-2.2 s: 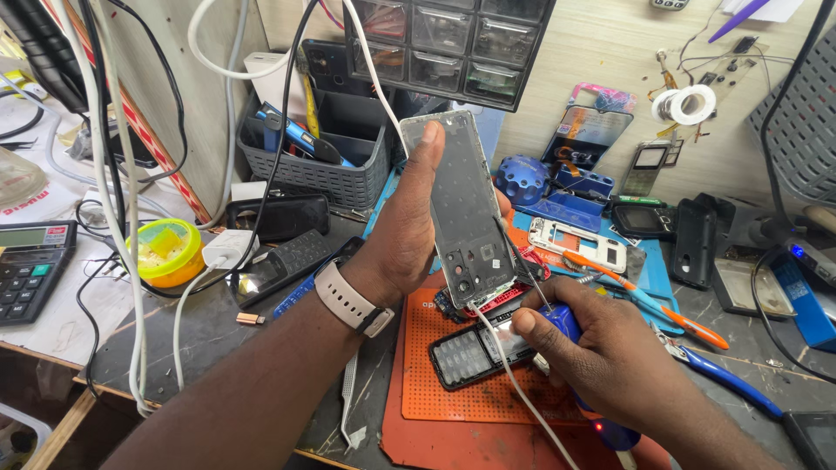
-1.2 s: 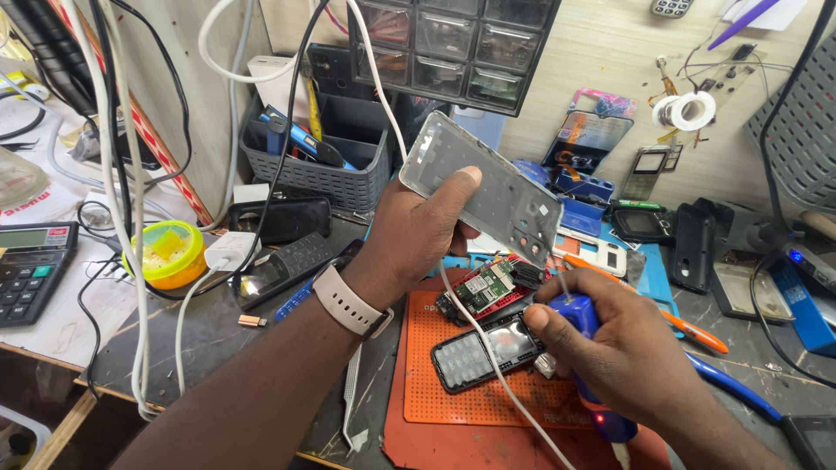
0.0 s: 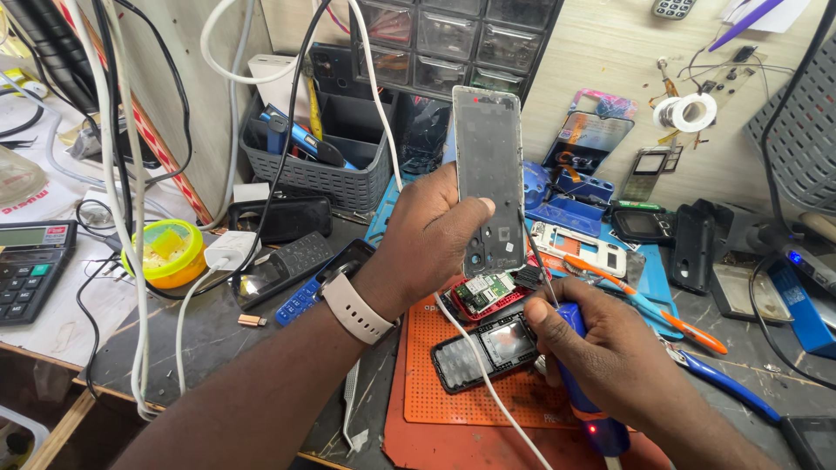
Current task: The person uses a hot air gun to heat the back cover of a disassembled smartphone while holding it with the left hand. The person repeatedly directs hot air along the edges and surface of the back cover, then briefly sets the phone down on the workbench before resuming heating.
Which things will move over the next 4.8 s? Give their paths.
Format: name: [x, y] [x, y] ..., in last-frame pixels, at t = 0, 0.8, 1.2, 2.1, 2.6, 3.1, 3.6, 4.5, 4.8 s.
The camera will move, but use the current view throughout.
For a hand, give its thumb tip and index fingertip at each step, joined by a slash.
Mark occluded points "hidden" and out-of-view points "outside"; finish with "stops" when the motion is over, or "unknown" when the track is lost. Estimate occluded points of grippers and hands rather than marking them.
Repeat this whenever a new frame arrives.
dark grey smartphone frame: [490, 180] [492, 191] [493, 193] [501, 197] [505, 199] [505, 200] [505, 200] [507, 193] [501, 192]
left hand: [482, 204]/[496, 202] [486, 213]/[494, 215] [487, 216]/[496, 219] [492, 220]/[500, 223] [499, 223]/[502, 225] [501, 224]/[507, 225] [499, 224]/[510, 222] [497, 219]/[510, 221] [493, 219]/[502, 222]
right hand: [525, 300]/[524, 309] [531, 297]/[533, 316] [530, 296]/[535, 317] [533, 295]/[537, 318] [535, 292]/[535, 313] [537, 290]/[535, 310] [537, 290]/[539, 312] [553, 283]/[545, 304] [553, 297]/[539, 305]

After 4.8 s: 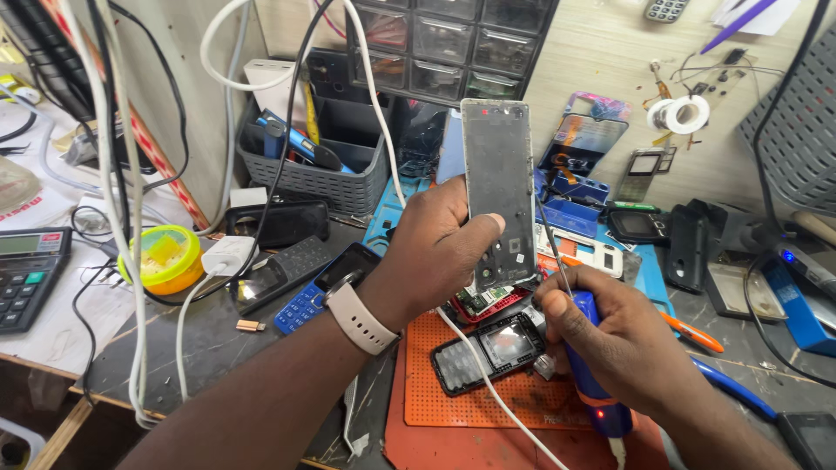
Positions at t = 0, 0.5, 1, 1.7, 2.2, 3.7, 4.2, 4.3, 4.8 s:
dark grey smartphone frame: [499, 193] [508, 200] [511, 204] [513, 205] [515, 207] [522, 211] stops
left hand: [492, 220]/[501, 223] [501, 225]/[518, 223] [501, 227]/[515, 225] [505, 226]/[515, 230] [506, 228]/[513, 230] [511, 235]/[519, 237] stops
right hand: [551, 297]/[537, 305] [542, 291]/[536, 305] [545, 289]/[540, 308] [545, 286]/[541, 306] [546, 284]/[542, 305] [552, 281]/[545, 291] [555, 278]/[551, 296] stops

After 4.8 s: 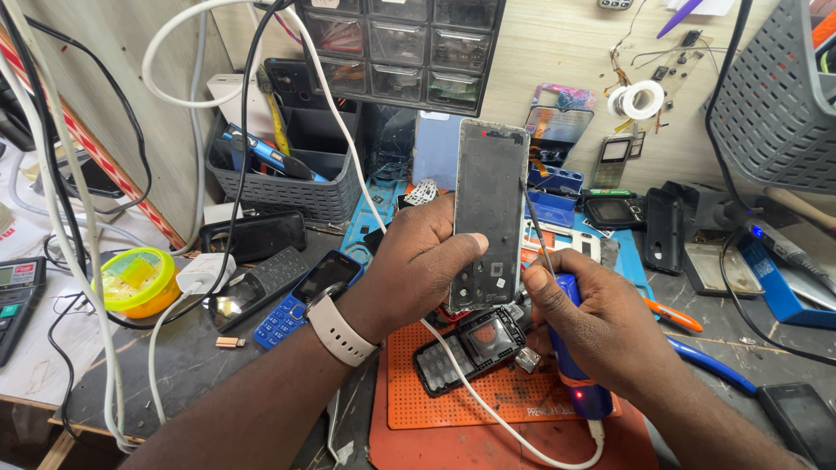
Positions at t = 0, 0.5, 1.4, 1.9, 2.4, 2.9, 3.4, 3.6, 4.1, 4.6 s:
dark grey smartphone frame: [489, 213] [488, 211] [486, 212] [480, 203] [482, 206] [489, 210] [482, 206] [486, 209] [490, 218] [504, 221]
left hand: [474, 240]/[489, 241] [471, 236]/[483, 238] [468, 237]/[494, 230] [467, 226]/[487, 223] [467, 231]/[489, 230] [471, 235]/[488, 235] [466, 232]/[491, 227] [472, 234]/[485, 235] [476, 238]/[498, 233] [501, 248]/[518, 238]

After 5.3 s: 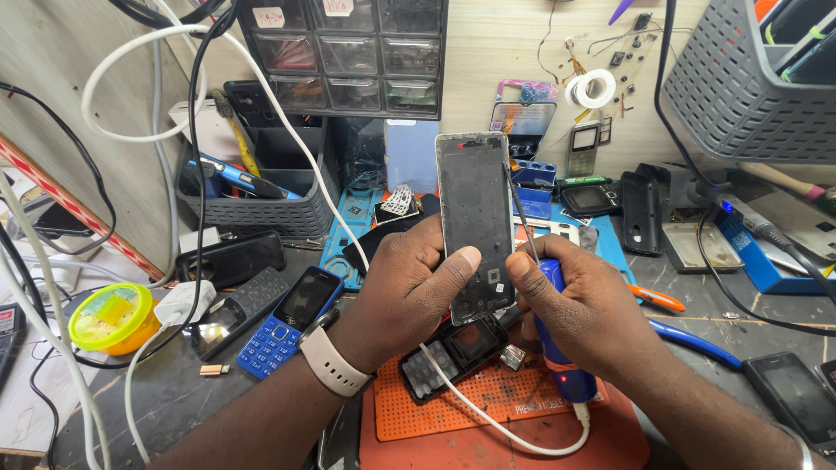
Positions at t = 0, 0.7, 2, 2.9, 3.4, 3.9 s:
dark grey smartphone frame: [475, 226] [476, 226] [466, 220] [477, 226] [459, 209] [492, 275]
blue corded tool with metal tip: [562, 332] [564, 329] [564, 333] [562, 328] [573, 310] [584, 297]
left hand: [471, 252]/[492, 237] [467, 250]/[491, 238] [455, 246]/[474, 238] [469, 248]/[488, 243] [451, 237]/[477, 217] [472, 296]/[509, 283]
right hand: [514, 266]/[510, 273] [513, 258]/[515, 269] [507, 266]/[510, 281] [514, 254]/[514, 271] [540, 237]/[534, 257] [553, 245]/[561, 222]

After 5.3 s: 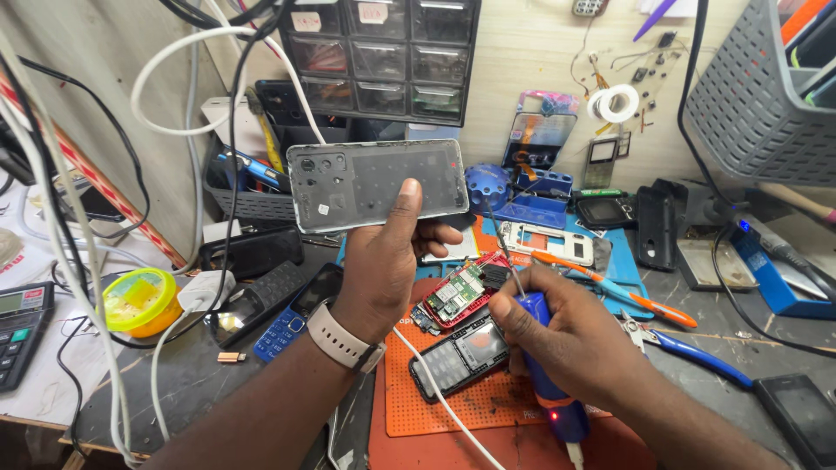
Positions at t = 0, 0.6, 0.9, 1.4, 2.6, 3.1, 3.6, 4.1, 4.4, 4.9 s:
dark grey smartphone frame: [379, 184] [394, 187] [398, 189] [407, 194] stops
left hand: [408, 183]/[440, 196] [428, 195]/[457, 214] [431, 198]/[457, 214] [439, 206]/[463, 219] [440, 207]/[462, 220] [441, 207]/[460, 222] [435, 204]/[458, 219] [438, 205]/[459, 220] [436, 203]/[458, 208] [436, 206]/[458, 219]
right hand: [495, 305]/[500, 313] [477, 317]/[487, 324] [477, 314]/[485, 325] [478, 314]/[488, 326] [480, 310]/[491, 325] stops

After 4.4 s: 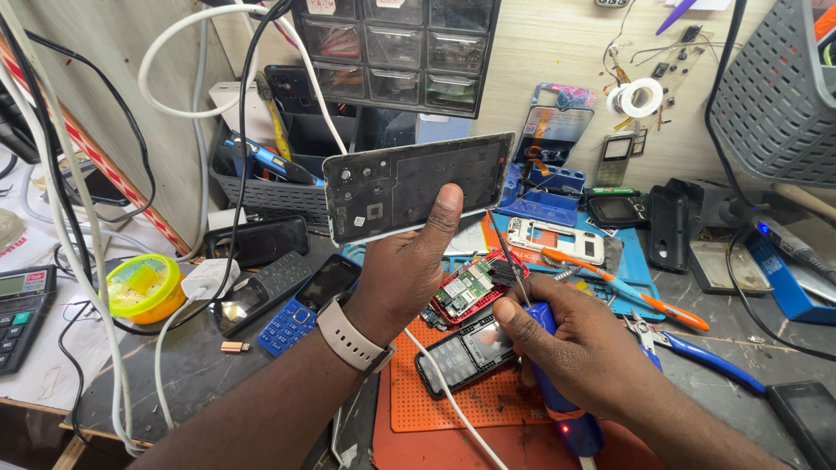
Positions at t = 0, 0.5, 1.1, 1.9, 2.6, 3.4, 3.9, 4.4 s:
left hand: [451, 196]/[471, 202] [450, 199]/[470, 213] [450, 199]/[470, 212] [452, 200]/[473, 213] [450, 199]/[472, 211] [446, 193]/[470, 212] [437, 186]/[465, 215] [427, 178]/[468, 205]

